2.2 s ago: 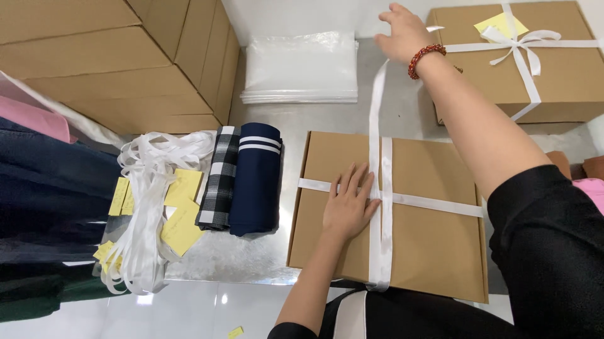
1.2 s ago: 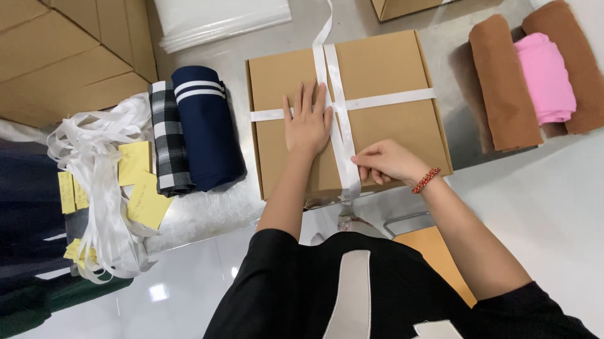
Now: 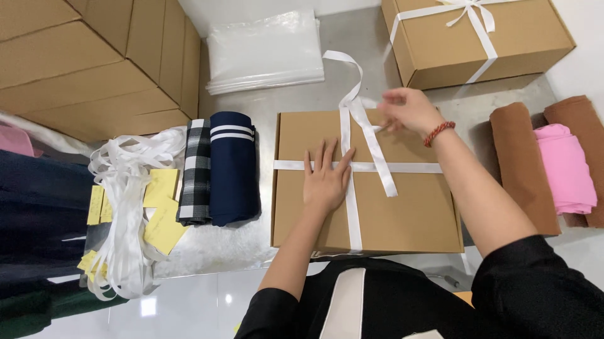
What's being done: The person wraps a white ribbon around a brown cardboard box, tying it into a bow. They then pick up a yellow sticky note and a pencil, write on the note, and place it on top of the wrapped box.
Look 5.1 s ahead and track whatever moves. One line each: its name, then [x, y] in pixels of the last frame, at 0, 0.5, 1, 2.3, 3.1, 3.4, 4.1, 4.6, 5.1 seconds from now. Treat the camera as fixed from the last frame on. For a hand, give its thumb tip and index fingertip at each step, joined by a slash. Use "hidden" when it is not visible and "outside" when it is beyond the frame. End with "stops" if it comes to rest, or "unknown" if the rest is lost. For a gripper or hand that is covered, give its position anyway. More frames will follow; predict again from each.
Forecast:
white ribbon: [359, 151] [357, 155] [358, 153] [357, 164] [355, 193] [354, 199] [350, 171] [353, 169] [349, 158]
left hand: [350, 168]/[353, 150] [349, 168]/[352, 147] [351, 167]/[351, 149] [361, 186]/[358, 185] [377, 302]/[382, 297] [379, 335]/[383, 331] [358, 281]/[365, 271] [341, 196]/[343, 185] [339, 143]/[332, 132]
right hand: [378, 105]/[383, 98] [370, 140]/[372, 138] [363, 149]/[371, 143] [381, 178]/[376, 160] [404, 246]/[392, 251] [394, 239]/[383, 240] [379, 230]/[380, 222] [359, 167]/[357, 159] [339, 144]/[341, 144]

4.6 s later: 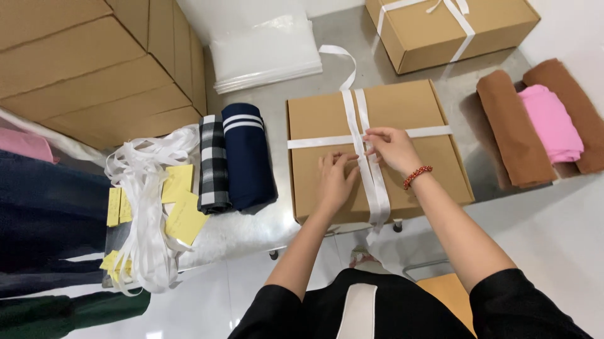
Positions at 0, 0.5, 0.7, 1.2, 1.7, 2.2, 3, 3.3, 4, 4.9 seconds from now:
white ribbon: [363, 141] [357, 135] [358, 133] [359, 138] [370, 165] [372, 170] [367, 156] [368, 155] [364, 143] [358, 135]
left hand: [355, 169]/[356, 159] [346, 122]/[338, 115] [349, 115]/[337, 110] [359, 201]/[352, 190] [349, 176]/[347, 169] [362, 168]/[357, 165] [351, 156]/[358, 154] [352, 154]/[358, 152] [335, 132]/[328, 119] [345, 113]/[345, 112]
right hand: [368, 138]/[365, 134] [346, 124]/[347, 125] [349, 130]/[349, 136] [345, 107]/[348, 105] [371, 174]/[362, 166] [370, 198]/[359, 189] [356, 173]/[347, 166] [356, 175]/[348, 165] [351, 148]/[343, 144] [345, 60]/[344, 62]

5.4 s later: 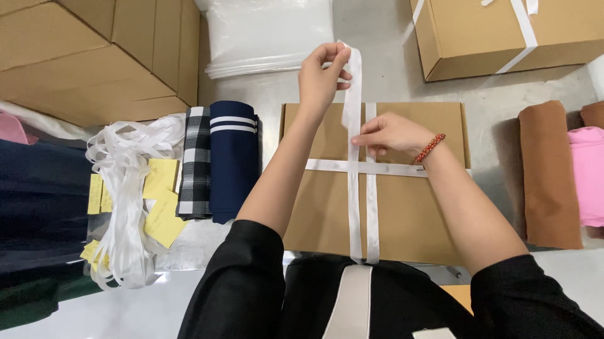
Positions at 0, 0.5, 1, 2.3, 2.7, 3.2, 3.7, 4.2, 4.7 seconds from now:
white ribbon: [361, 164] [363, 166] [362, 169] [369, 198] [362, 198] [363, 202] [360, 201] [353, 206] [355, 211]
left hand: [347, 51]/[348, 53] [361, 147]/[349, 147] [360, 200]/[351, 180] [355, 277]/[359, 273] [340, 273]/[345, 265] [336, 264]/[334, 248] [346, 256]/[335, 246] [340, 270]/[336, 256] [356, 272]/[356, 265]
right hand: [351, 138]/[360, 147] [350, 94]/[349, 101] [364, 131]/[365, 124] [370, 294]/[369, 296] [362, 311]/[366, 323] [356, 326]/[357, 330] outside [362, 298]/[357, 290] [369, 302]/[362, 278]

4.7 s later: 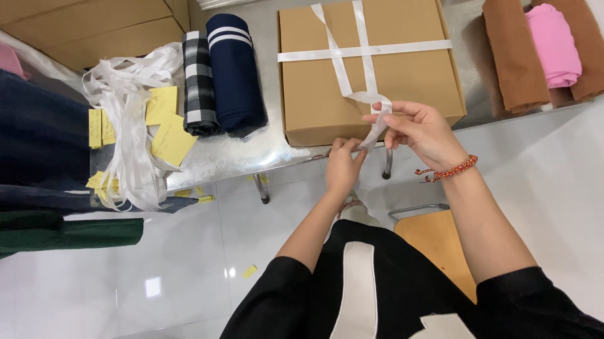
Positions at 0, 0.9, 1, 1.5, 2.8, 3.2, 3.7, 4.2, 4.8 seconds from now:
white ribbon: [359, 66] [348, 60] [348, 61] [341, 51] [349, 49] [352, 44] [358, 51] [358, 53] [356, 45]
left hand: [363, 151]/[362, 146] [327, 136]/[326, 129] [312, 136]/[314, 130] [297, 121]/[303, 110] [341, 62]/[336, 66] [355, 48]/[350, 53] [355, 57]/[352, 60] [340, 45]/[322, 35] [357, 9]/[349, 10]
right hand: [384, 118]/[374, 107] [379, 75]/[372, 72] [371, 63]/[365, 57] [338, 36]/[321, 40] outside [357, 60]/[359, 73] [370, 87]/[373, 96] [366, 81]/[370, 86] [354, 31]/[355, 31]

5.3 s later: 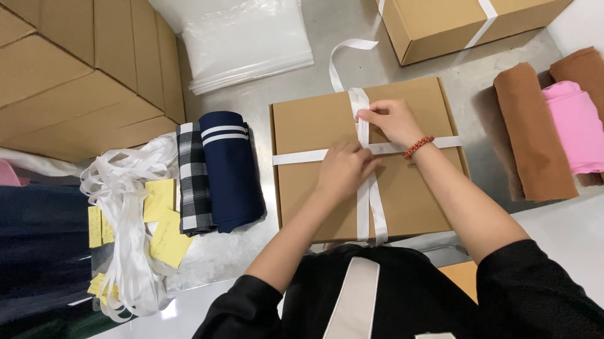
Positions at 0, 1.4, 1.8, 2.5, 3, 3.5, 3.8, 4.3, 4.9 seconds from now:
white ribbon: [364, 149] [352, 156] [330, 156] [332, 152] [357, 154] [362, 147] [353, 153] [356, 168] [349, 182]
brown cardboard box: [370, 160] [370, 160] [370, 160] [370, 160] [370, 160] [370, 160] [369, 163] [366, 182] [366, 182]
left hand: [375, 159]/[366, 160] [308, 184]/[297, 190] [253, 193]/[253, 188] [307, 161]/[305, 159] [355, 166]/[348, 169] [340, 157]/[335, 160] [322, 162]/[318, 164] [325, 170]/[318, 176] [325, 156]/[322, 165]
right hand: [353, 116]/[357, 118] [482, 138]/[476, 139] [477, 180]/[516, 157] [354, 158]/[356, 152] [405, 157]/[403, 164] [421, 129]/[414, 131] [416, 152]/[409, 154] [431, 149]/[431, 167] [359, 192]/[368, 207]

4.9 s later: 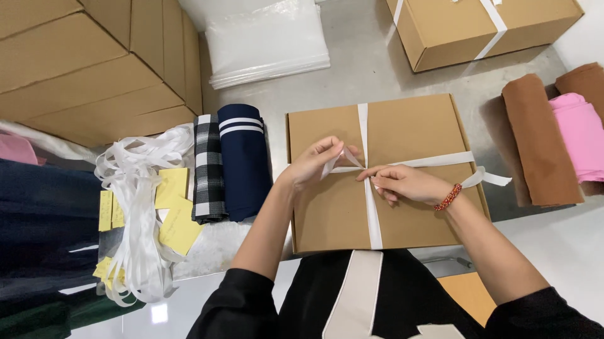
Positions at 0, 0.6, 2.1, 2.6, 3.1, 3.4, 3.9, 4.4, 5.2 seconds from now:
white ribbon: [366, 169] [370, 164] [373, 171] [373, 168] [371, 171] [371, 169] [359, 157] stops
left hand: [345, 142]/[341, 152] [369, 144]/[372, 148] [367, 171]/[387, 168] [356, 173]/[374, 168] [355, 178]/[371, 171] [355, 178]/[375, 169] [297, 156]/[303, 135] [308, 162]/[318, 146] [301, 162]/[300, 161]
right hand: [374, 181]/[383, 196] [396, 153]/[386, 160] [397, 162]/[399, 149] [385, 168]/[382, 160] [375, 169]/[374, 163] [380, 165]/[379, 161] [431, 160]/[432, 160] [421, 146]/[419, 126] [364, 190]/[359, 189]

